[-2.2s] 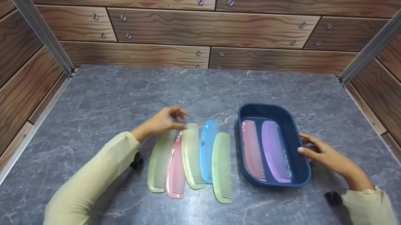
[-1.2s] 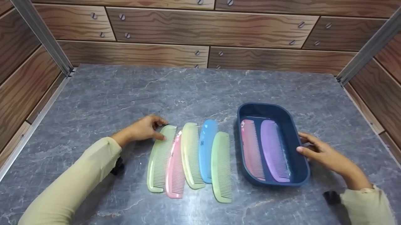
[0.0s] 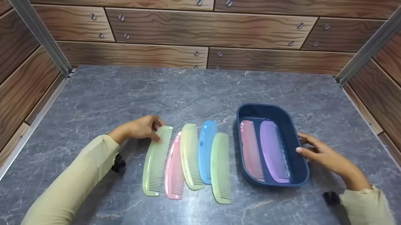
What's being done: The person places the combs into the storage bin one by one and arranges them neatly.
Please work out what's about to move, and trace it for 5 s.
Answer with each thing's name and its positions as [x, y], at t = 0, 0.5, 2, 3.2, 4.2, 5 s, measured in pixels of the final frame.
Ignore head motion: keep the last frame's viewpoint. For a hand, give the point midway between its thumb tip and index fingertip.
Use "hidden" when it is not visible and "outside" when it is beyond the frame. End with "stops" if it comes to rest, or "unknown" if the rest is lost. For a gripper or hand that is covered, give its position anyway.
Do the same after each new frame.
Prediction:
pale green comb: [156, 161] [155, 158] [189, 135] [246, 130] [257, 140] [253, 141]
left hand: [169, 137] [168, 133] [202, 105] [252, 99] [263, 113] [260, 115]

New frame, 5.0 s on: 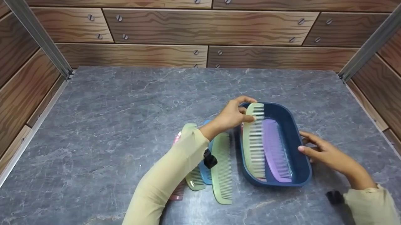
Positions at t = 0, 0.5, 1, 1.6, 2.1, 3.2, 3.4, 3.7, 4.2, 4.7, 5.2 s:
pale green comb: [254, 140] [253, 139] [253, 139] [253, 142] [254, 150] [254, 150] [254, 150] [254, 150] [254, 153] stops
left hand: [261, 114] [257, 113] [255, 115] [255, 117] [255, 116] [274, 127] [276, 133] [275, 140] [269, 146] [264, 150] [263, 152]

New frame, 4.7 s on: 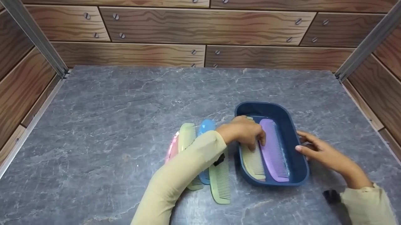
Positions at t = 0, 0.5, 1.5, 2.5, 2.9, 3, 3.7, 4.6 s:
pale yellow-green comb: [186, 137] [186, 137] [186, 137] [186, 137] [186, 137] [186, 137] [189, 156] [189, 155]
left hand: [261, 150] [260, 151] [253, 126] [200, 118] [194, 124] [194, 126] [192, 132] [191, 132]

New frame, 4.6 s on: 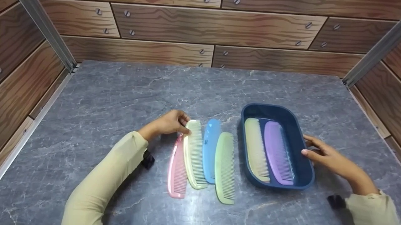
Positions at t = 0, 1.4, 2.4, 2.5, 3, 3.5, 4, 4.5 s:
pale yellow-green comb: [194, 154] [197, 146] [220, 126] [223, 125] [243, 124] [263, 129] [277, 133] [280, 138]
left hand: [196, 131] [198, 118] [217, 98] [219, 96] [238, 95] [257, 100] [271, 105] [275, 111]

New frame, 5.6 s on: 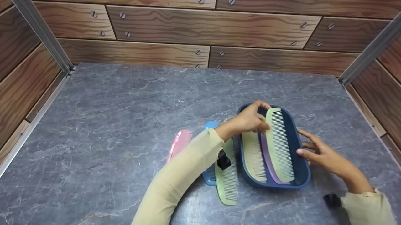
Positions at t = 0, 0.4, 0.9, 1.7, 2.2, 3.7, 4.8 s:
left hand: [275, 121] [275, 124] [272, 124] [273, 126] [278, 130] [241, 128] [192, 132]

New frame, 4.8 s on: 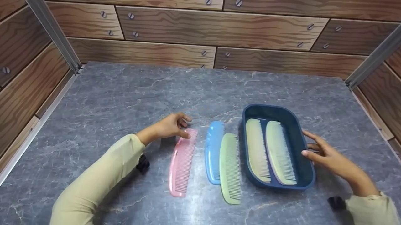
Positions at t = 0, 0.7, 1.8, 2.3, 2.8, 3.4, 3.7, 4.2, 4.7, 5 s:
pink comb: [182, 163] [182, 163] [181, 163] [180, 165] [181, 165] [180, 166] [179, 166] [180, 166] [181, 164] [185, 152]
left hand: [197, 131] [193, 138] [190, 140] [190, 141] [194, 141] [194, 142] [193, 142] [194, 142] [193, 137] [195, 127]

